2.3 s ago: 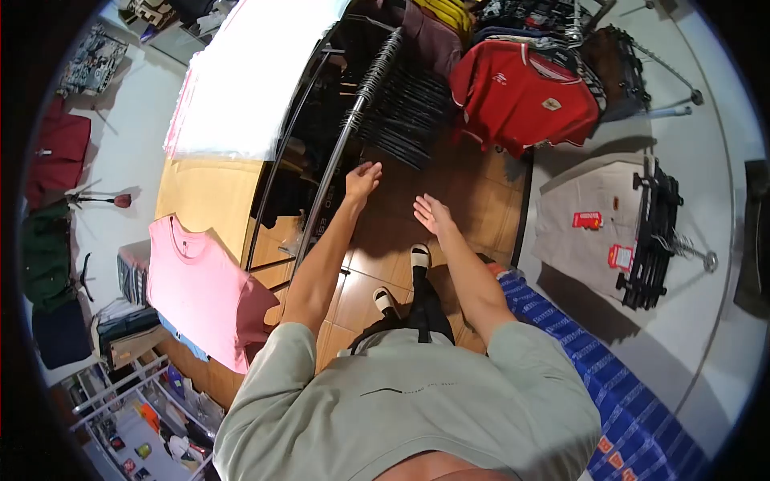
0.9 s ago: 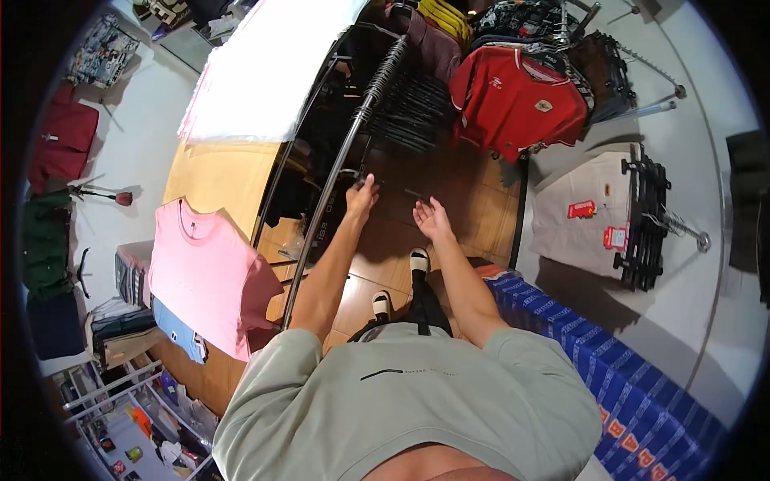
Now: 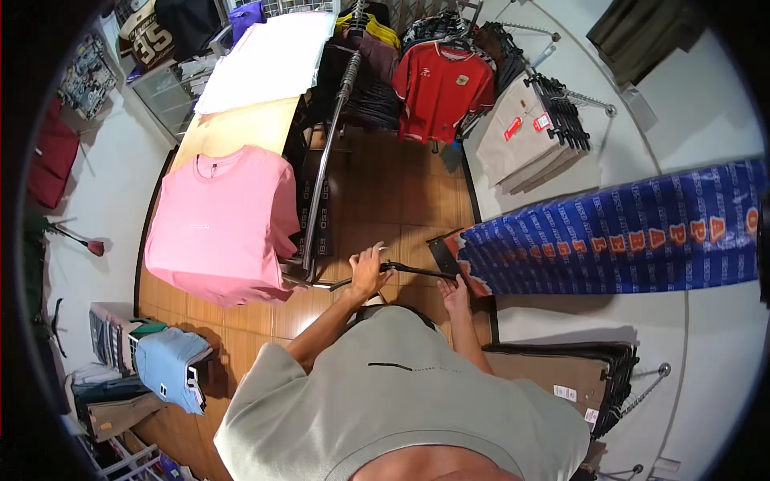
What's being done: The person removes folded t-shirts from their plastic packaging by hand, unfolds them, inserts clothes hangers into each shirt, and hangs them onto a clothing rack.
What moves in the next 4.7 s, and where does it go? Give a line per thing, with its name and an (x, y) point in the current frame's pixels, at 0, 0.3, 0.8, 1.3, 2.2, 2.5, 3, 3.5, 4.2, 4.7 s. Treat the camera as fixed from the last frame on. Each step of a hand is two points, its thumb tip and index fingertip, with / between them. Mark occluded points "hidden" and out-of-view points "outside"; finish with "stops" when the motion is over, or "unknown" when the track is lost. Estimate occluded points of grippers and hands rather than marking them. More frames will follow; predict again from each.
black clothes hanger: (387, 266) (381, 298) (359, 375) (291, 359) (206, 287) (222, 212) (267, 142) (267, 141) (211, 161) (208, 161)
pink t-shirt: (223, 226) (223, 226) (223, 226) (223, 226) (223, 226) (223, 226) (240, 223) (261, 223) (247, 224) (245, 224)
left hand: (392, 272)/(381, 246) (386, 307)/(373, 289) (362, 380)/(350, 355) (272, 378)/(270, 374) (166, 309)/(169, 308) (151, 254)/(154, 250) (188, 171)/(191, 161) (214, 151)/(214, 155) (208, 155)/(211, 153) (210, 170)/(211, 151)
right hand: (458, 274)/(450, 275) (451, 303)/(446, 306) (362, 384)/(362, 371) (298, 368)/(291, 351) (222, 299)/(219, 281) (231, 230)/(235, 210) (273, 156)/(282, 140) (271, 155)/(282, 141) (213, 168)/(216, 156) (258, 153)/(272, 144)

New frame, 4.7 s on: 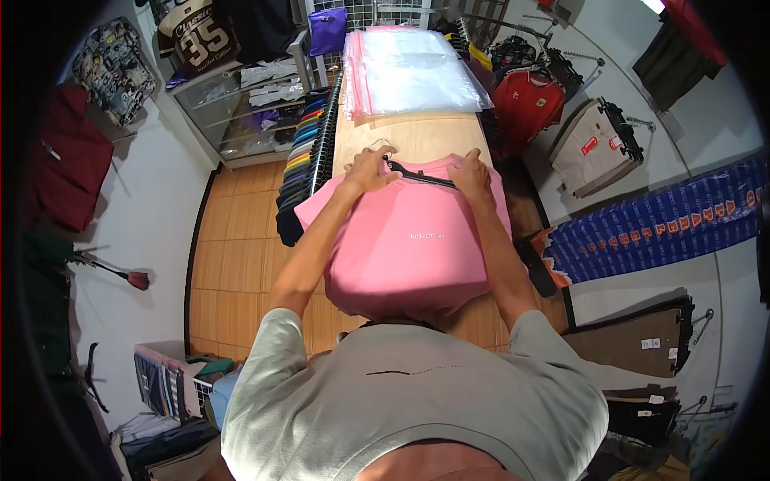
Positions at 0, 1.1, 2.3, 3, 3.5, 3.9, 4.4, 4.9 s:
black clothes hanger: (392, 166) (412, 151) (417, 145) (437, 175) (469, 296) (511, 423) (487, 477) (436, 478)
pink t-shirt: (411, 237) (422, 237) (414, 239) (418, 260) (429, 331) (450, 405) (456, 453) (426, 466)
left hand: (399, 176)/(392, 155) (419, 160)/(415, 141) (366, 170)/(359, 166) (366, 212)/(359, 204) (358, 337)/(348, 319) (380, 453)/(367, 440) outside outside
right hand: (453, 163)/(468, 156) (489, 180)/(494, 174) (468, 166)/(468, 158) (494, 211)/(497, 199) (539, 316)/(545, 302) (567, 402)/(575, 392) (534, 461)/(539, 456) (485, 467)/(487, 459)

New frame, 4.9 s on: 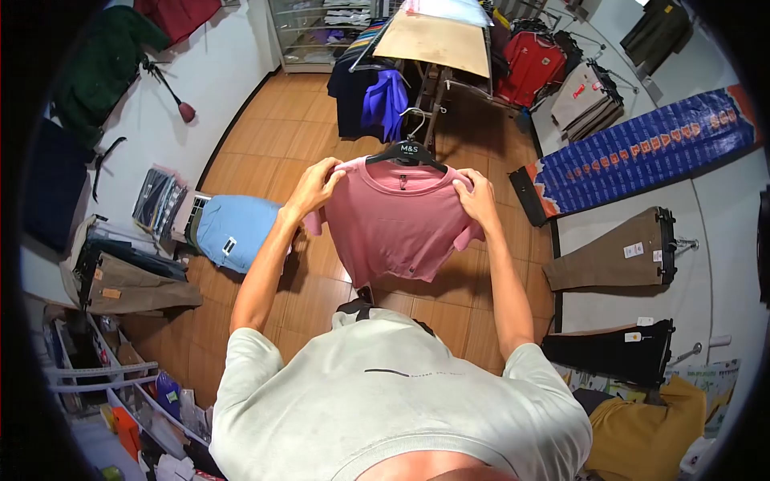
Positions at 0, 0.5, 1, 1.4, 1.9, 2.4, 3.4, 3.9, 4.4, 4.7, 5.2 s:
black clothes hanger: (408, 152) (364, 130) (332, 123) (318, 109) (311, 101) (337, 88) (375, 106) (383, 107) (383, 105) (383, 108) (384, 117)
pink t-shirt: (395, 222) (356, 190) (324, 158) (312, 140) (304, 117) (313, 98) (348, 98) (362, 95) (365, 91) (364, 95) (370, 100)
left hand: (343, 171)/(342, 165) (298, 150)/(297, 146) (272, 135)/(273, 133) (267, 113)/(267, 112) (268, 96)/(268, 98) (290, 74)/(290, 75) (321, 80)/(329, 74) (332, 79)/(341, 75) (334, 79)/(342, 72) (333, 82)/(340, 77) (275, 108)/(270, 110)
right hand: (456, 180)/(459, 172) (402, 141)/(403, 134) (361, 120)/(360, 113) (342, 99)/(342, 95) (334, 85)/(332, 79) (317, 74)/(322, 75) (351, 77)/(351, 79) (365, 74)/(365, 76) (363, 70)/(365, 73) (361, 75)/(364, 79) (320, 138)/(320, 145)

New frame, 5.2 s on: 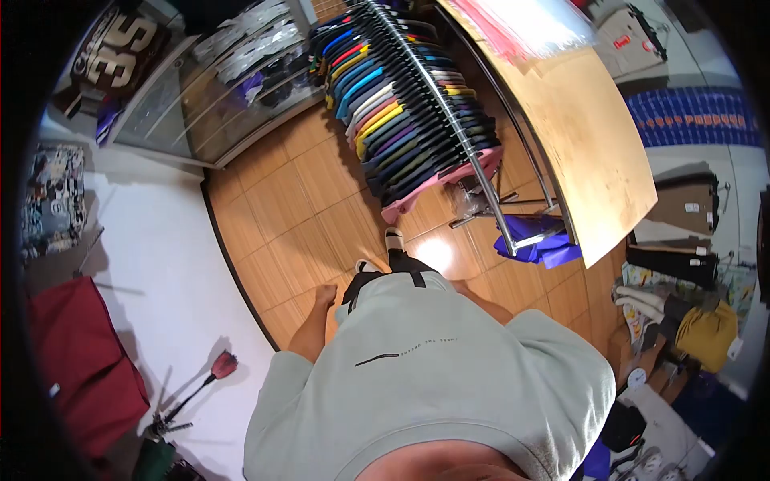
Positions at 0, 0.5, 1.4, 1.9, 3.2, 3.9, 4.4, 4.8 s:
folded navy t-shirt: (305, 441) (305, 441) (305, 441) (305, 441) (308, 442) (323, 440) (352, 422) (399, 407)
clear plastic zip bag: (303, 439) (303, 439) (303, 439) (303, 439) (307, 440) (321, 438) (349, 420) (395, 405)
left hand: (336, 283)/(336, 292) (358, 293)/(359, 294) (392, 364)/(398, 362) (401, 365)/(406, 360) (322, 428)/(323, 425) (335, 432)/(340, 432) (365, 410)/(371, 409) (412, 388)/(420, 386)
right hand: (442, 281)/(445, 285) (408, 221)/(410, 225) (353, 297)/(358, 296) (318, 345)/(321, 340) (286, 431)/(283, 434) (304, 426)/(303, 429) (333, 415)/(335, 420) (379, 409)/(386, 415)

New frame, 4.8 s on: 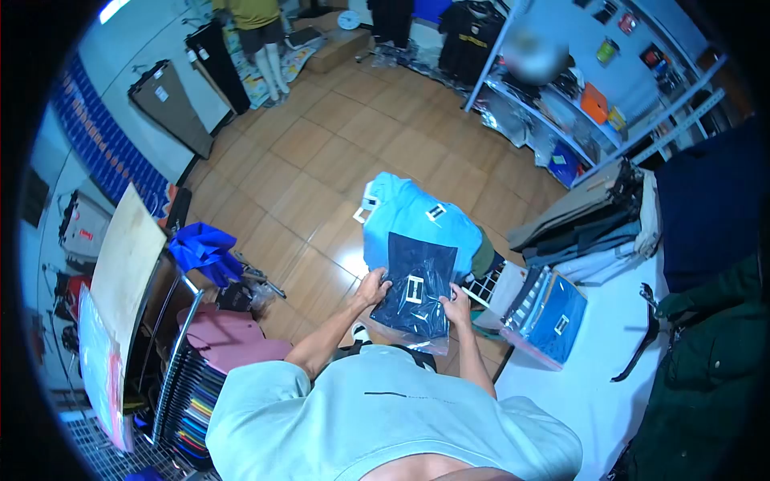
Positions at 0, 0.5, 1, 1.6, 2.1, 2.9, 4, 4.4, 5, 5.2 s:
folded navy t-shirt: (416, 285) (338, 247) (272, 185) (165, 180) (137, 226) (118, 273) (106, 279) stops
clear plastic zip bag: (415, 291) (341, 252) (276, 190) (168, 180) (139, 223) (116, 264) (103, 267) (101, 262) stops
left hand: (389, 283)/(386, 274) (314, 250)/(308, 246) (254, 204)/(248, 207) (157, 209)/(154, 215) (139, 257)/(139, 266) (129, 291)/(122, 299) (131, 286)/(127, 296) (127, 265)/(121, 281) (130, 251)/(130, 255) (129, 248)/(129, 252)
right hand: (441, 297)/(447, 283) (369, 246)/(372, 227) (302, 179)/(299, 163) (185, 158)/(175, 151) (143, 204)/(133, 205) (113, 255)/(104, 264) (110, 240)/(104, 243) (116, 237)/(106, 240) (127, 231)/(114, 234) (130, 232)/(117, 235)

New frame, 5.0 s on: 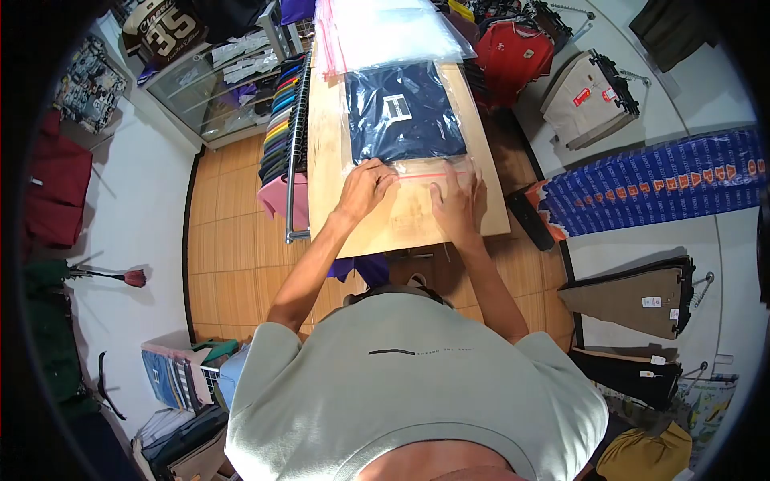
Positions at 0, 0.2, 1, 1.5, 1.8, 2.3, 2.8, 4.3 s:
folded navy t-shirt: (402, 113) (402, 113) (402, 113) (402, 113) (402, 113) (402, 113) (399, 113) (407, 174)
left hand: (396, 181)/(393, 177) (401, 180)/(397, 177) (401, 173)/(393, 174) (396, 172)/(399, 171) (389, 188)/(396, 175) (364, 202)/(348, 176) (350, 160)/(351, 158) (361, 94)/(343, 80)
right hand: (436, 187)/(446, 163) (430, 192)/(439, 168) (434, 192)/(439, 171) (460, 188)/(474, 168) (461, 187)/(473, 168) (456, 187)/(472, 166) (396, 170)/(413, 143) (404, 231)/(419, 214)

